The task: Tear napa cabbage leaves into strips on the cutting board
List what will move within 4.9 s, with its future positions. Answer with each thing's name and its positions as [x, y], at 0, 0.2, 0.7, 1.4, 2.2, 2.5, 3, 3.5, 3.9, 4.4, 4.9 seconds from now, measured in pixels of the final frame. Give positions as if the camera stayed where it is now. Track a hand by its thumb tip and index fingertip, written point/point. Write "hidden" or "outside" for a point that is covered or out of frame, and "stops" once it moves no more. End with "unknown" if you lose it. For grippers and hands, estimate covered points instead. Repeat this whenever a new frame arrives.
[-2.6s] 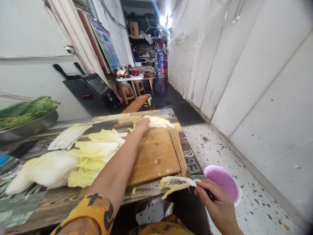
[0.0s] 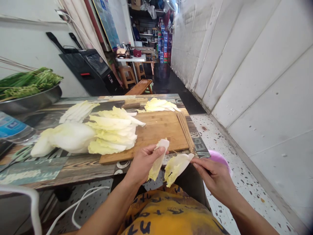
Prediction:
bamboo skewer with napa cabbage strips: [178, 166] [178, 166] [178, 167] [181, 171] [175, 143] [166, 114] [163, 132] [165, 131] [164, 129] [163, 130] [166, 129]
small pale napa cabbage strip: [159, 157] [160, 158] [162, 156] [164, 164] hidden hidden hidden hidden hidden hidden hidden
left hand: [166, 149]/[166, 152] [167, 149]/[167, 152] [167, 150]/[168, 149] [173, 158]/[176, 159] [162, 146]/[158, 134] [151, 142]/[147, 127] [162, 152]/[162, 138] [164, 151]/[160, 137] [164, 153]/[161, 137] [164, 153]/[160, 137] [158, 137]/[158, 123]
right hand: [196, 165]/[186, 160] [196, 165]/[186, 160] [196, 165]/[187, 160] [196, 166]/[186, 162] [196, 148]/[188, 140] [177, 127]/[172, 124] [173, 151]/[170, 146] [178, 158]/[170, 151] [176, 158]/[168, 151] [172, 156]/[165, 148] [172, 149]/[168, 146]

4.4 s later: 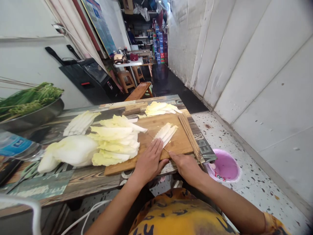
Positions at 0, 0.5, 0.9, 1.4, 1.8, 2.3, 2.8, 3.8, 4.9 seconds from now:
bamboo skewer with napa cabbage strips: [166, 134] [168, 134] [184, 137] [200, 142] [191, 157] [184, 165] [183, 167] [194, 172] [192, 175]
white and yellow napa cabbage strip: hidden hidden hidden hidden [167, 147] [157, 159] [156, 159] [165, 163] [167, 156]
left hand: [168, 159]/[164, 142] [161, 144]/[159, 129] [161, 114]/[163, 110] [169, 106]/[167, 106] [172, 134]/[172, 134] [161, 144]/[163, 145] [161, 144]/[162, 144] [166, 161]/[165, 164] [164, 158]/[165, 154]
right hand: [177, 161]/[170, 153] [176, 154]/[172, 151] [206, 149]/[202, 137] [212, 150]/[204, 146] [206, 156]/[200, 157] [197, 162]/[199, 171] [196, 162]/[200, 173] [205, 172]/[200, 175] [208, 168]/[203, 173]

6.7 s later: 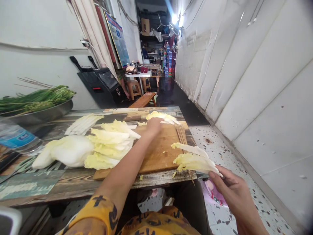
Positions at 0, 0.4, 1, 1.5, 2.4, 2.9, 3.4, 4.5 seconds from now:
bamboo skewer with napa cabbage strips: [195, 161] [202, 164] [193, 169] [180, 175] [174, 179] [172, 182] [171, 183] [171, 185]
white and yellow napa cabbage strip: [190, 149] [196, 152] [188, 155] [172, 158] [166, 165] [163, 167] stops
narrow pale napa cabbage strip: hidden hidden [162, 109] [155, 144] [151, 163] stops
left hand: [162, 123]/[165, 120] [161, 115]/[161, 113] [161, 110]/[161, 109] [155, 131]/[156, 131] [158, 154]/[160, 158] [156, 155]/[158, 160] stops
right hand: [209, 174]/[205, 165] [217, 175]/[211, 167] [209, 179]/[202, 171] [197, 182]/[190, 178] [189, 176]/[193, 186] [186, 180]/[187, 189] [185, 179]/[182, 187] [184, 181]/[184, 190]

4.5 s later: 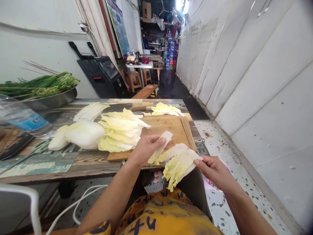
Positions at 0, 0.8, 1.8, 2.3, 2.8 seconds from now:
bamboo skewer with napa cabbage strips: [181, 164] [182, 166] [183, 166] [182, 164] [182, 123]
narrow pale napa cabbage strip: [161, 146] [162, 147] [166, 153] [165, 155] hidden
left hand: [168, 139]/[168, 142] [168, 142]/[168, 148] [173, 149]/[173, 153] [172, 150]/[173, 150] [156, 133]/[153, 121]
right hand: [194, 161]/[192, 170] [195, 162]/[189, 168] [196, 162]/[195, 170] [197, 164]/[201, 174] [196, 138]/[190, 135]

